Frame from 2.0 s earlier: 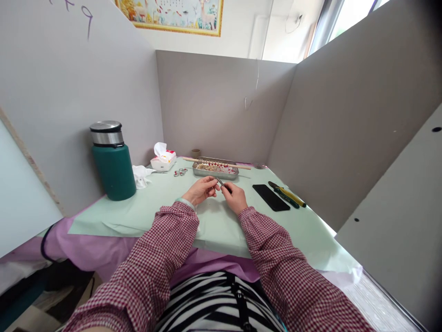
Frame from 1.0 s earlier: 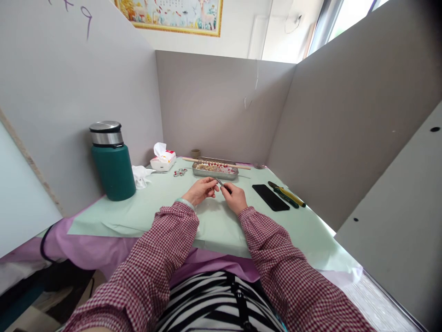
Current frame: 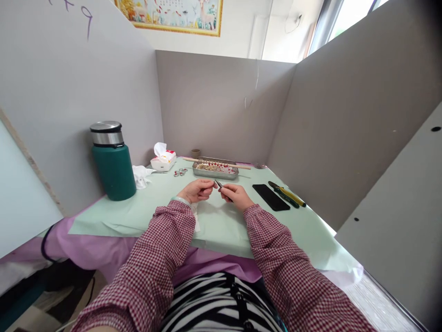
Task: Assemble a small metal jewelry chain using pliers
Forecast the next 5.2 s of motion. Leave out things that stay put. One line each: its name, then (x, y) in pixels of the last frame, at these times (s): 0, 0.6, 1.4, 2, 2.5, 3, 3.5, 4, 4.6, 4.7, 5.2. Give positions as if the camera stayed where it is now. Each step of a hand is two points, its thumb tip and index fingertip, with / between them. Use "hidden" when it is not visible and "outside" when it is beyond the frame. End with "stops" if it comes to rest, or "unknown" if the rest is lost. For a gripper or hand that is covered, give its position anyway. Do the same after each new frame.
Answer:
right hand: (222, 189)/(219, 192) (224, 189)/(222, 188) (221, 189)/(223, 191) (220, 186)/(219, 192) (223, 188)/(220, 189) (223, 187)/(221, 189) (222, 188)/(222, 191) (222, 189)/(221, 192) (220, 190)/(222, 194) (220, 190)/(222, 193) (225, 188)/(227, 189)

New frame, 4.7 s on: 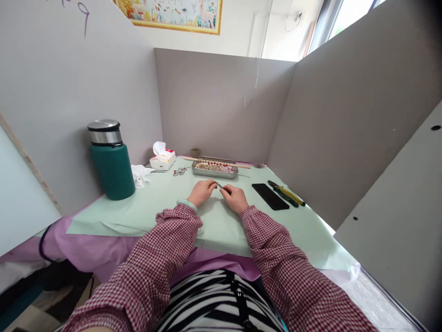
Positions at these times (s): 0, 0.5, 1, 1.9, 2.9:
small black-handled pliers: (224, 189) (228, 186) (224, 194) (218, 192) (214, 196)
right hand: (220, 189)/(222, 192) (225, 188)/(227, 188) (223, 195)/(226, 194) (217, 190)/(217, 190) (212, 196)/(209, 195)

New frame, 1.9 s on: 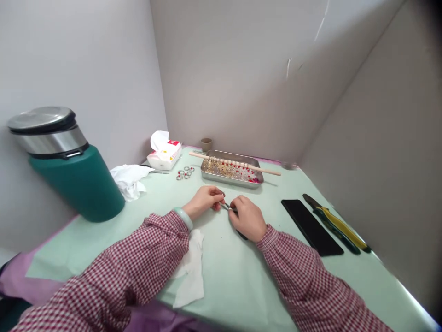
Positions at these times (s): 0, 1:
small black-handled pliers: (233, 212) (229, 224)
right hand: (232, 210)/(232, 209) (225, 223)/(222, 221)

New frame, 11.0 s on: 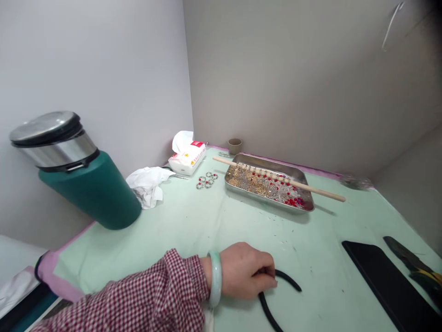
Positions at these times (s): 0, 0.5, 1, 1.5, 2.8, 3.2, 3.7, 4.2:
small black-handled pliers: (274, 293) (274, 293) (274, 293) (272, 263) (272, 247) stops
small metal chain: hidden hidden (265, 235) (257, 227) hidden (247, 251) stops
round steel bottle lid: (46, 128) (46, 128) (46, 128) (46, 128) (46, 128) (46, 128) (48, 120) (173, 196)
left hand: (273, 284)/(271, 284) (271, 265)/(266, 267) (277, 245)/(269, 244) (261, 226)/(261, 229) (261, 241)/(264, 243) (166, 175)/(153, 136) (78, 129)/(52, 106) (177, 200)/(185, 208)

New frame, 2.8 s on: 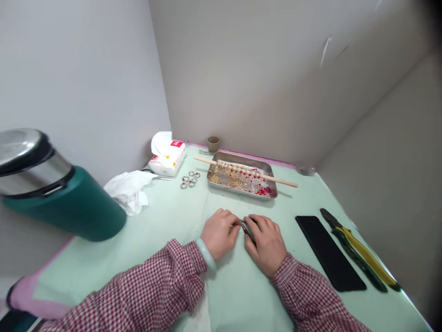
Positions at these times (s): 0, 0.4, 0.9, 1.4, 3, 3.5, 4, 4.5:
green insulated bottle: (69, 201) (69, 201) (69, 201) (69, 201) (10, 273) (81, 299) (99, 288) (105, 277)
round steel bottle lid: (19, 147) (19, 147) (15, 146) (164, 204) (165, 230) stops
left hand: (240, 228)/(242, 228) (162, 193)/(149, 164) (58, 154)/(15, 129) (171, 210)/(177, 213) (46, 305)/(19, 254) (90, 330)/(70, 259) (110, 307)/(95, 245) (116, 294)/(104, 242)

